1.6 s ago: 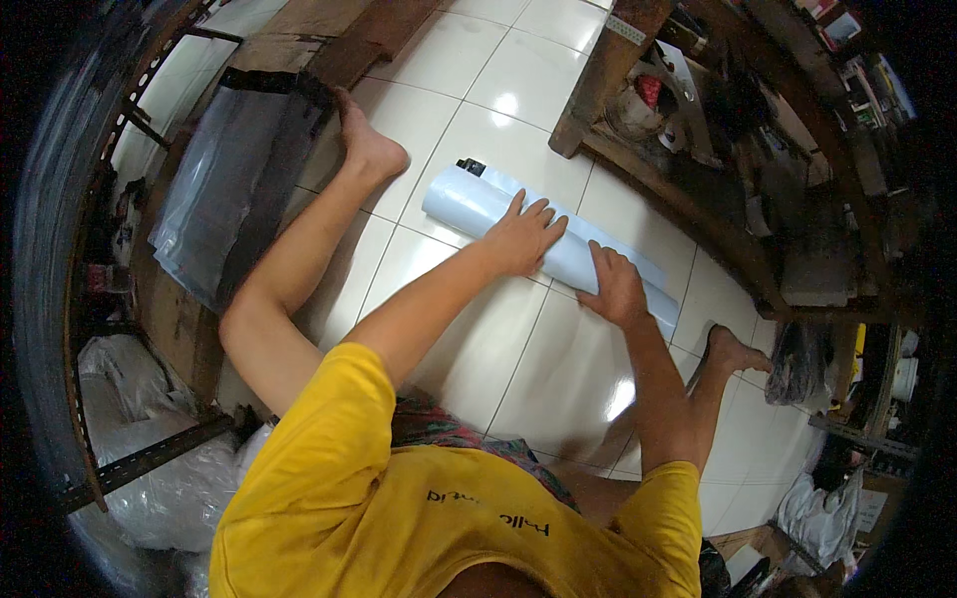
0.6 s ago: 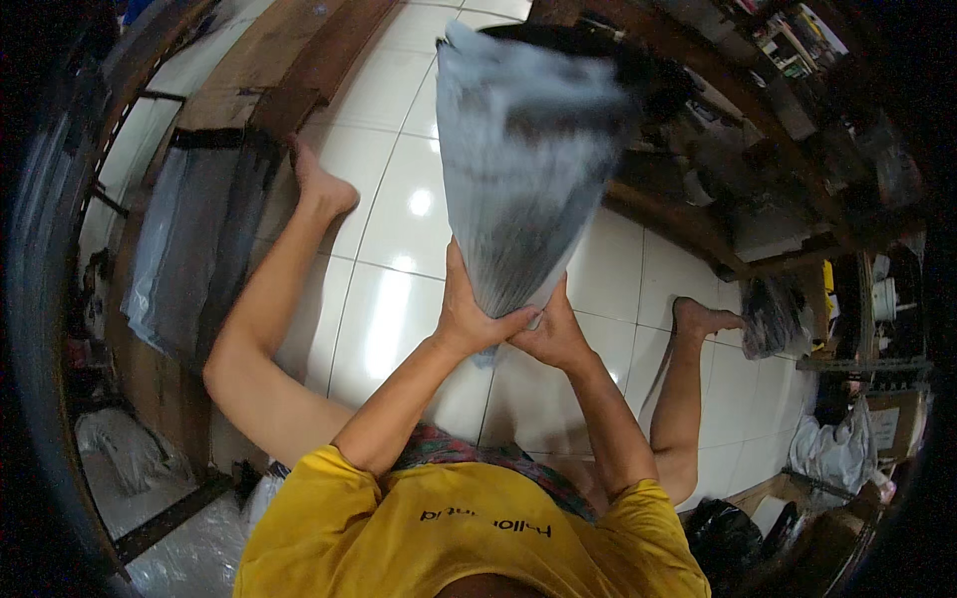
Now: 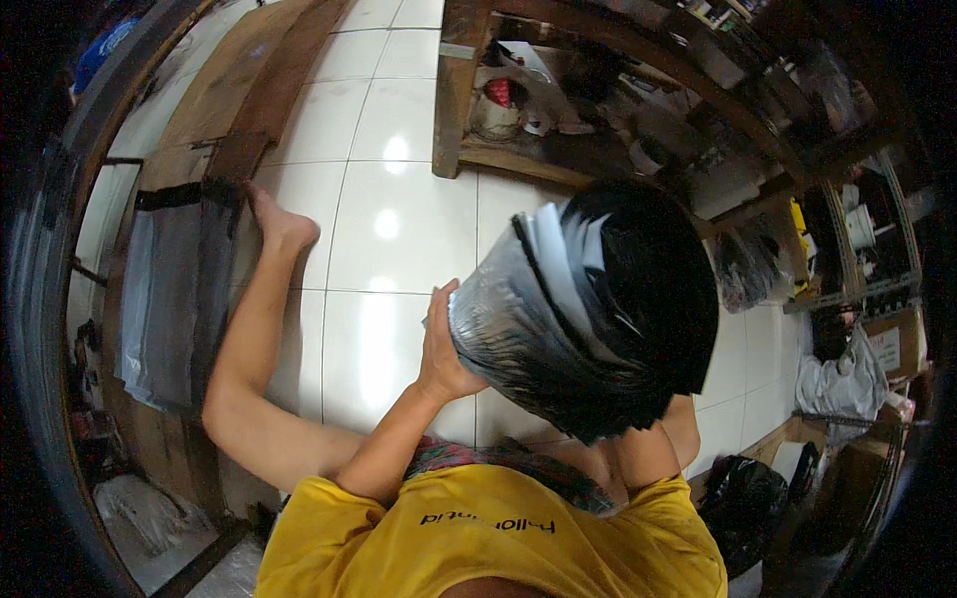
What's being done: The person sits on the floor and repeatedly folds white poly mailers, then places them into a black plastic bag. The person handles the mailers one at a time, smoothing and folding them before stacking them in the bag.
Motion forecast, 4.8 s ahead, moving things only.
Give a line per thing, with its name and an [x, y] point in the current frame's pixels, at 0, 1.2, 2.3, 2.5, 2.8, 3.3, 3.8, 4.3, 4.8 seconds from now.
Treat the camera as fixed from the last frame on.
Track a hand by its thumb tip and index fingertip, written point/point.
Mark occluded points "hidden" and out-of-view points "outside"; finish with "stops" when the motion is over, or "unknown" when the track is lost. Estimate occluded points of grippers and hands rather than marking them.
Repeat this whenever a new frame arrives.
stack of white poly mailers: [561, 314] [539, 329] [556, 325] [549, 324] [543, 305] [538, 304] [556, 326] [554, 308] [557, 323]
left hand: [508, 362]/[443, 287] [498, 360]/[454, 309] [509, 354]/[454, 304] [505, 353]/[449, 306] [503, 354]/[445, 307] [500, 353]/[464, 304] [509, 357]/[455, 310] stops
right hand: [534, 367]/[542, 300] [460, 270]/[482, 140] [449, 239]/[477, 120] [450, 203]/[479, 99] [459, 195]/[477, 93] [394, 188]/[443, 100] [434, 241]/[460, 114] [465, 197]/[482, 103] [410, 205]/[442, 94]

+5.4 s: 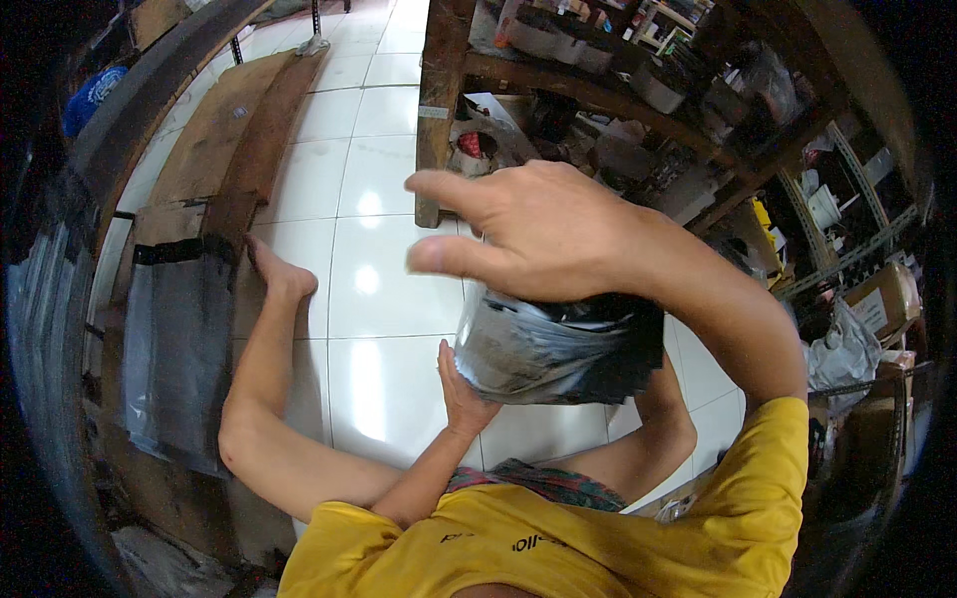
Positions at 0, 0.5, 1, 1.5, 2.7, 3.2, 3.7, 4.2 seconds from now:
stack of white poly mailers: [543, 335] [539, 325] [545, 308] [546, 312] [544, 321] [544, 307] [540, 309] [544, 298]
right hand: [430, 232]/[438, 163] [472, 227]/[466, 164] [571, 234]/[522, 166] [572, 231]/[563, 211] [546, 252]/[497, 235] [560, 223]/[522, 178] [558, 240]/[492, 210] [581, 226]/[554, 163]

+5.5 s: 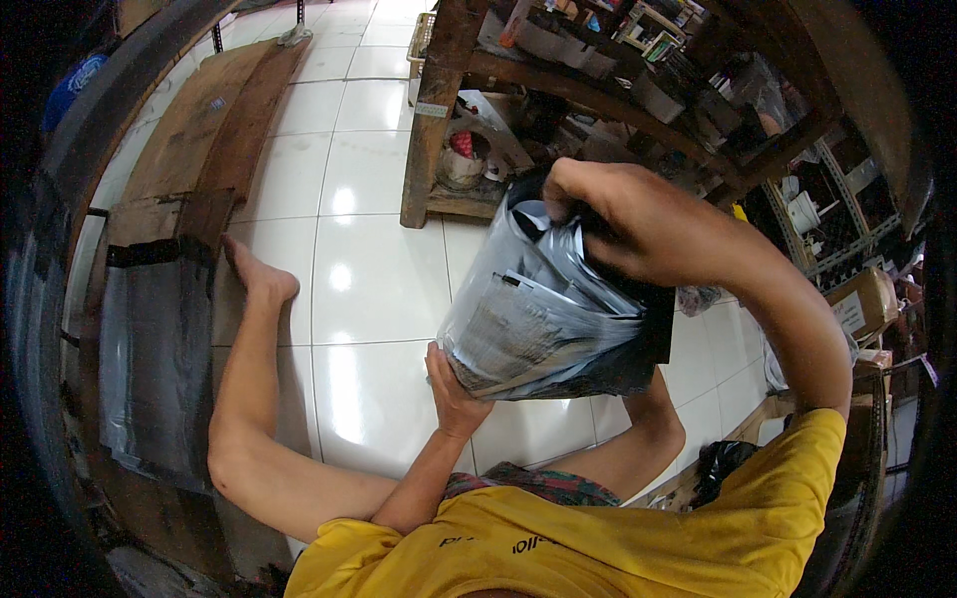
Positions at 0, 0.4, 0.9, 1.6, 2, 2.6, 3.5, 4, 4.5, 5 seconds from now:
stack of white poly mailers: [538, 303] [537, 315] [541, 304] [543, 321] [542, 310] [542, 312] [438, 303] [438, 353] [444, 342] [438, 351]
left hand: [500, 382]/[442, 349] [497, 382]/[441, 350] [497, 380]/[443, 345] [499, 380]/[444, 346] [496, 381]/[448, 340] [494, 379]/[446, 335] [467, 373]/[426, 346] [464, 369]/[424, 350] [493, 388]/[479, 369] [413, 409]/[387, 395]
right hand: [594, 240]/[548, 210] [594, 261]/[527, 262] [593, 239]/[553, 186] [486, 204]/[485, 127] [549, 214]/[539, 136] [567, 276]/[550, 131] [474, 311]/[475, 274] [447, 351]/[445, 331] [486, 327]/[499, 304] [498, 330]/[498, 312]

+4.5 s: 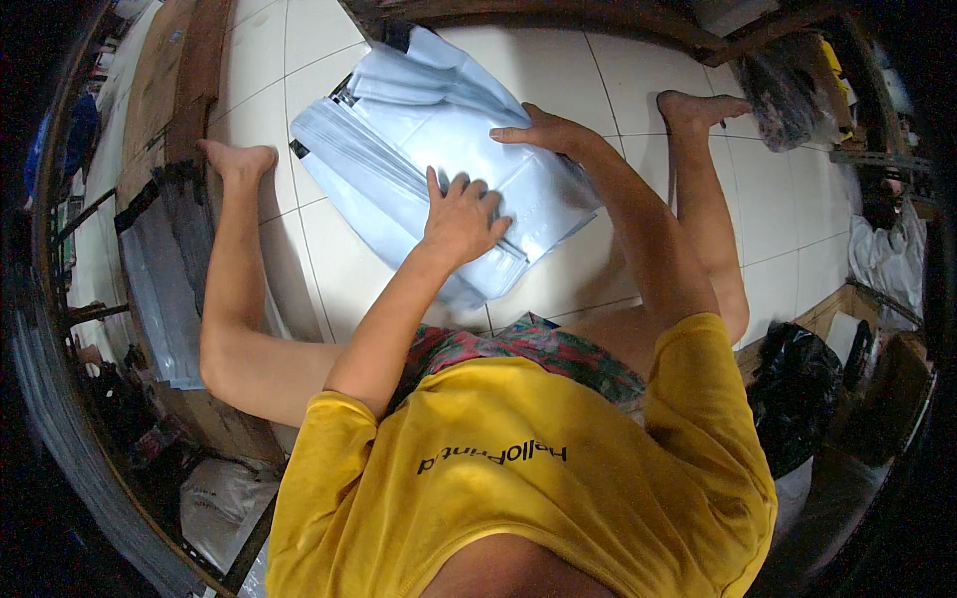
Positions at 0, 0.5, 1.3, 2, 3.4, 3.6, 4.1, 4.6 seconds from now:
stack of white poly mailers: [446, 167] [441, 179] [438, 179] [466, 176] stops
left hand: [507, 220]/[492, 196] [411, 254]/[384, 241] [371, 226]/[347, 235] [440, 255]/[448, 256] [328, 151]/[312, 154] stops
right hand: [498, 144]/[521, 114] [520, 145]/[523, 124] [525, 144]/[527, 116] [521, 92]/[504, 81] [566, 176]/[590, 177] [559, 178]/[584, 176] [562, 174]/[576, 180] [569, 181]/[581, 189]

